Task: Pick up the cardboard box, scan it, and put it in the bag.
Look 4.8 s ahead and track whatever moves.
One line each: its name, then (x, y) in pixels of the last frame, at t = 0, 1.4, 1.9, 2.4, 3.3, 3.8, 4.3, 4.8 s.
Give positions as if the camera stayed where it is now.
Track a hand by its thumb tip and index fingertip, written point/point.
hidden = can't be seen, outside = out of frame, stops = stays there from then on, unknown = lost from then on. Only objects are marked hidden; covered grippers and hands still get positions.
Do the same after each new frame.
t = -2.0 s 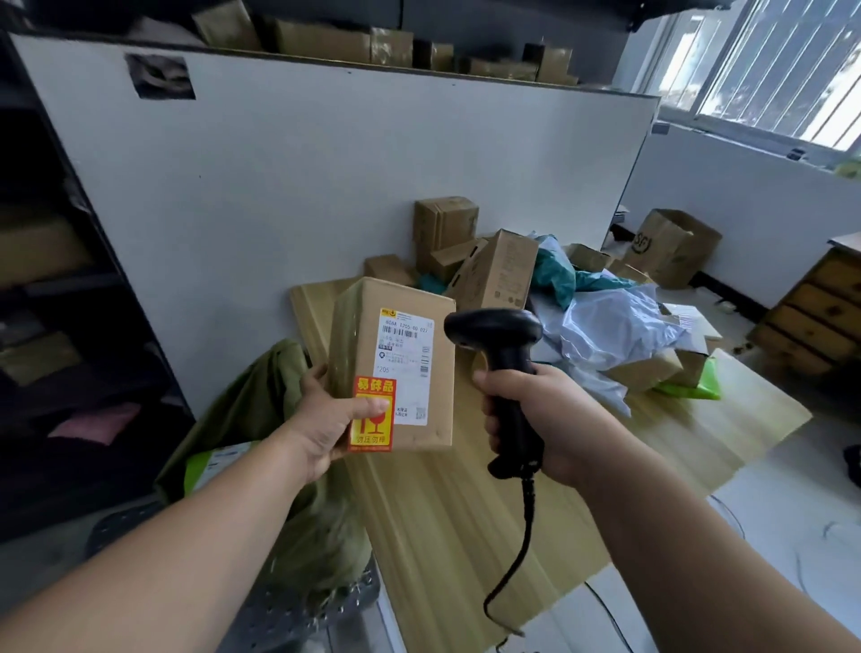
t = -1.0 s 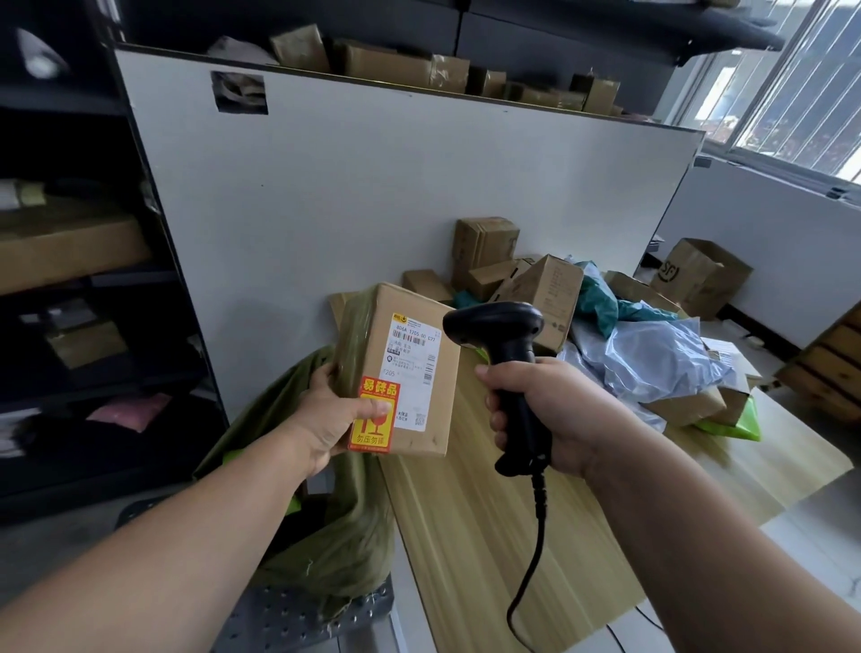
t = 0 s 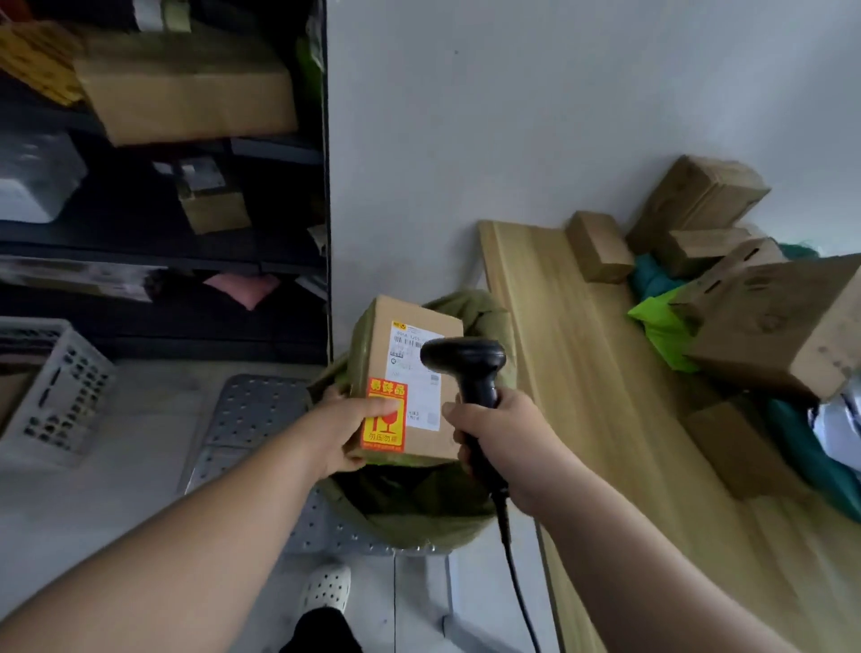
black barcode scanner: (474, 397) (418, 398) (488, 381) (515, 438) outside outside outside outside
cardboard box with fragile sticker: (408, 381) (411, 437) (411, 437) (411, 437) hidden hidden hidden hidden
cardboard box with headphone drawing: (787, 323) (787, 323) (787, 323) (787, 323) (787, 323) (806, 307) (736, 285) (682, 310)
olive green woven bag: (410, 444) (434, 403) (397, 422) (388, 433) (439, 377) stops
left hand: (406, 410)/(375, 390) (296, 398)/(302, 405) (296, 342)/(295, 360) (285, 423)/(251, 410) outside outside (831, 356)/(807, 272) (794, 361)/(757, 301)
right hand: (443, 409)/(454, 411) (393, 405)/(399, 402) (454, 389)/(465, 393) (481, 445)/(496, 451) outside outside outside outside

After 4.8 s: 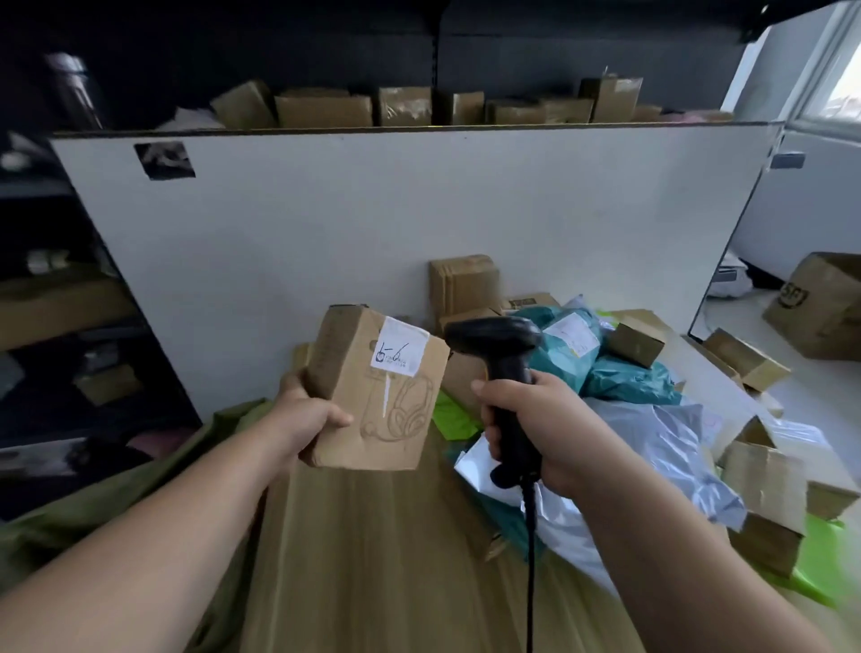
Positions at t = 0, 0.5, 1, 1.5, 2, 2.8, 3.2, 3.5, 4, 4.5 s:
black barcode scanner: (506, 384) (475, 380) (485, 390) (469, 372) (416, 382) (307, 393) (220, 403) (160, 418) (102, 445) (101, 462)
cardboard box with headphone drawing: (375, 388) (384, 392) (410, 388) (381, 370) (317, 365) (241, 377) (179, 398) (142, 416) (104, 453) (96, 481)
left hand: (349, 416)/(321, 375) (305, 423)/(330, 358) (339, 406)/(363, 336) (390, 360)/(384, 381) (258, 345)/(262, 362) (162, 358)/(179, 382) (95, 380)/(112, 405) (47, 406)/(72, 429) (13, 452)/(30, 477) (11, 485)/(38, 505)
right hand: (471, 390)/(486, 397) (436, 348)/(446, 376) (448, 368)/(466, 370) (435, 353)/(448, 356) (381, 379)/(397, 389) (265, 395)/(289, 411) (177, 410)/(203, 425) (115, 422)/(142, 435) (57, 455)/(93, 468) (52, 474)/(93, 483)

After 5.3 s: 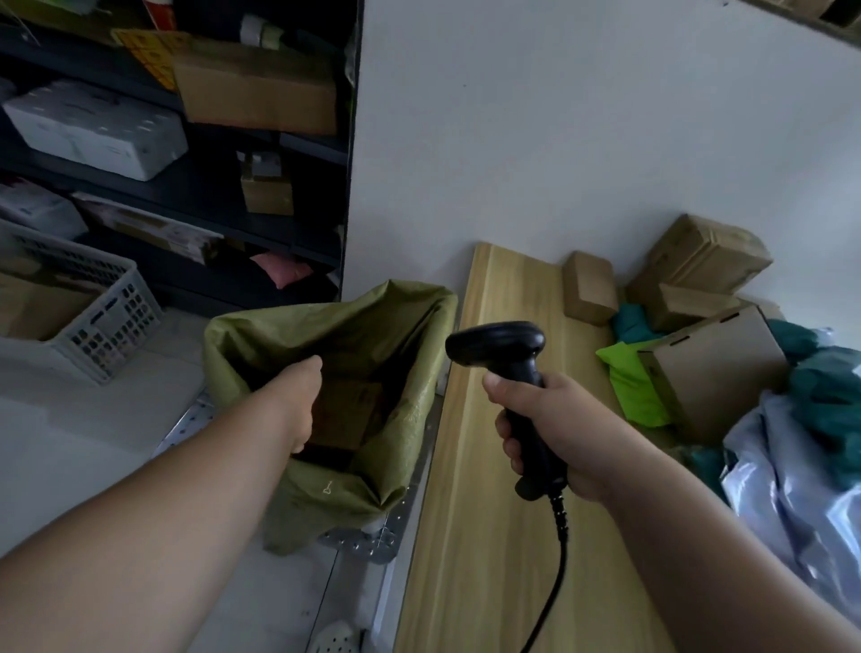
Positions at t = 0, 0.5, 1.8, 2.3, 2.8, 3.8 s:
black barcode scanner: (518, 393) (704, 426) (717, 377) (793, 418) (810, 460) (709, 360)
small cardboard box with white label: (589, 287) (589, 287) (612, 341) (634, 341) (671, 418) (511, 316)
left hand: (321, 359)/(308, 391) (588, 336)/(544, 294) (596, 380)/(615, 339) (609, 299)/(597, 295) (698, 360)/(642, 329) (498, 329)/(499, 302)
right hand: (479, 382)/(486, 399) (672, 397)/(673, 420) (699, 350)/(692, 369) (760, 386)/(749, 411) (793, 431)/(729, 433) (681, 306)/(661, 359)

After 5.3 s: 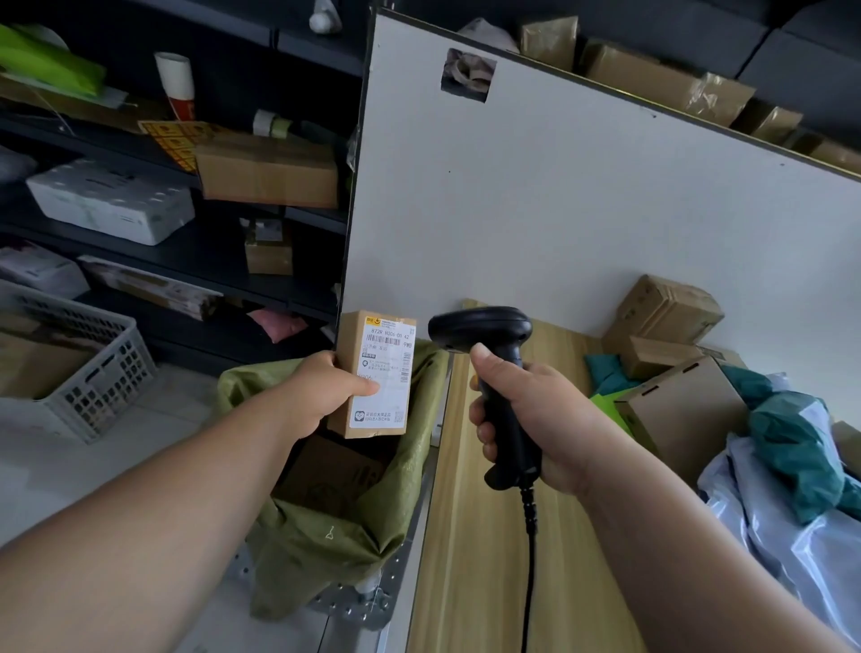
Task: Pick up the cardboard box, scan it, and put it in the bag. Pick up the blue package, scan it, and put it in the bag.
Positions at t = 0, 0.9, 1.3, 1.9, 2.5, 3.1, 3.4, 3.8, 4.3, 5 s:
black barcode scanner: (498, 381) (588, 490) outside outside outside outside outside outside outside (544, 407)
small cardboard box with white label: (375, 374) (351, 499) stops
blue-green plastic package: (799, 451) (799, 451) (799, 451) (799, 451) (799, 448) (807, 385) (735, 317) (691, 276) (656, 271) (366, 337)
left hand: (373, 388)/(367, 366) (425, 423)/(393, 383) (755, 533)/(719, 455) outside (841, 474)/(796, 457) (821, 450)/(801, 421) (767, 401)/(708, 358) (717, 370)/(652, 323) (681, 363)/(617, 314) (383, 391)/(331, 372)
right hand: (466, 345)/(470, 383) (565, 455)/(560, 484) outside/(848, 610) outside outside outside outside outside outside (518, 375)/(513, 405)

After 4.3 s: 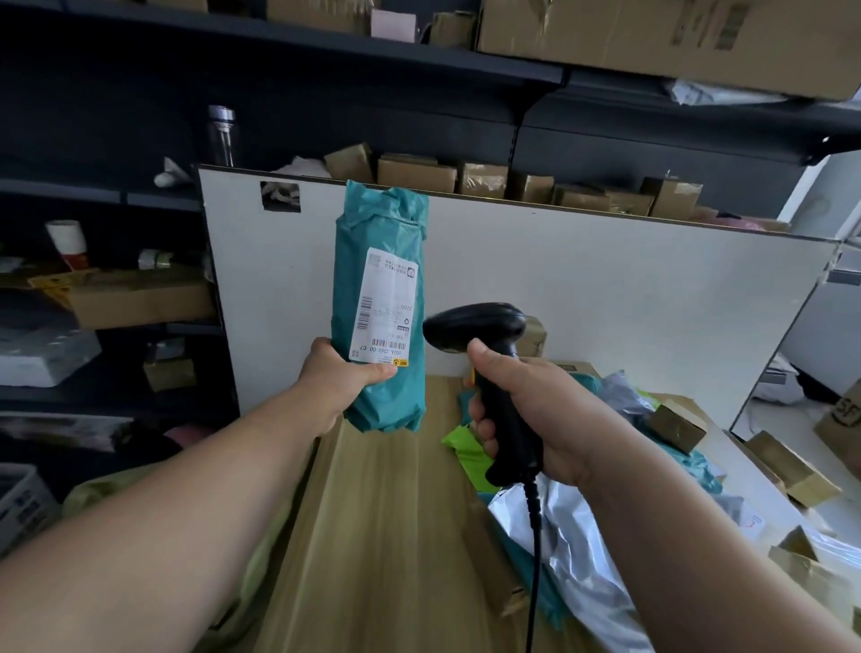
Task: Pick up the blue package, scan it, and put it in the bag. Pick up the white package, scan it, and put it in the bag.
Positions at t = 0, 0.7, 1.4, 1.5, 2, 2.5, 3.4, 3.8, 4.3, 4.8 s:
black barcode scanner: (495, 377) (303, 431) (306, 479) (313, 478) (471, 489) (729, 566) (781, 547) (670, 517) (465, 568) outside
blue-green plastic package: (381, 307) (199, 415) (213, 515) (209, 510) (232, 481) stops
white plastic package: (651, 540) (651, 540) (651, 540) (651, 540) (651, 540) (651, 540) (621, 463) (499, 415) (370, 501) (352, 604)
left hand: (395, 370)/(356, 345) (207, 459)/(160, 453) (223, 536)/(183, 519) (231, 519)/(200, 501) (415, 475)/(393, 420) (673, 619)/(651, 505) (563, 422)/(586, 418) (439, 400)/(450, 393) (309, 479)/(318, 489) (321, 608)/(304, 578)
right hand: (463, 342)/(472, 382) (274, 409)/(285, 437) (281, 460)/(293, 488) (290, 460)/(298, 488) (444, 458)/(454, 489) (698, 521)/(689, 552) (745, 501)/(743, 540) (640, 474)/(635, 508) (435, 523)/(447, 569) (381, 616)/outside

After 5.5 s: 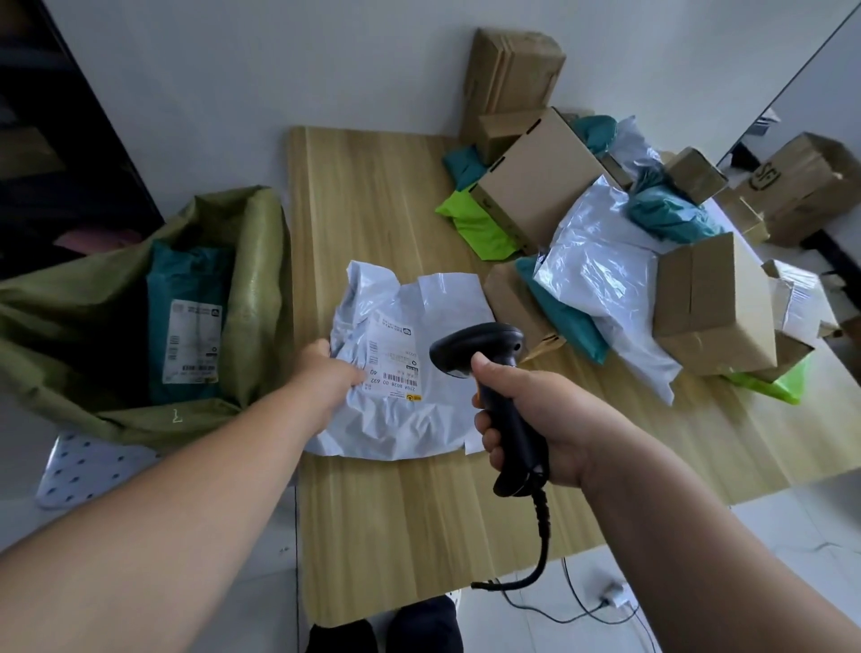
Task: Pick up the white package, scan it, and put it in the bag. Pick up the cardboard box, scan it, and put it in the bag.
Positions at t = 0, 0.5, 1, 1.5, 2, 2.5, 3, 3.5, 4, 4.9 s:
black barcode scanner: (498, 396) (513, 342) (446, 233) (236, 227) (265, 276) (349, 285) (686, 320) outside (843, 305) (759, 259)
white plastic package: (401, 364) (402, 320) (172, 144) (115, 273) (180, 348) (160, 327) stops
plain cardboard box: (713, 306) (713, 306) (713, 306) (713, 306) (713, 306) (713, 306) (713, 306) (764, 300) (742, 266) (666, 231)
left hand: (368, 374)/(355, 352) (368, 325)/(362, 298) (106, 183)/(52, 124) (20, 257)/(10, 241) (137, 324)/(75, 288) (250, 280)/(226, 211) (565, 284)/(548, 217) (789, 321)/(754, 258) (818, 294)/(707, 231) (616, 231)/(628, 249)
right hand: (462, 360)/(473, 403) (478, 299)/(481, 348) (396, 176)/(407, 245) (176, 186)/(207, 240) (224, 245)/(247, 288) (310, 249)/(324, 292) (657, 281)/(653, 317) outside/(852, 341) outside/(805, 284) (769, 221)/(738, 237)

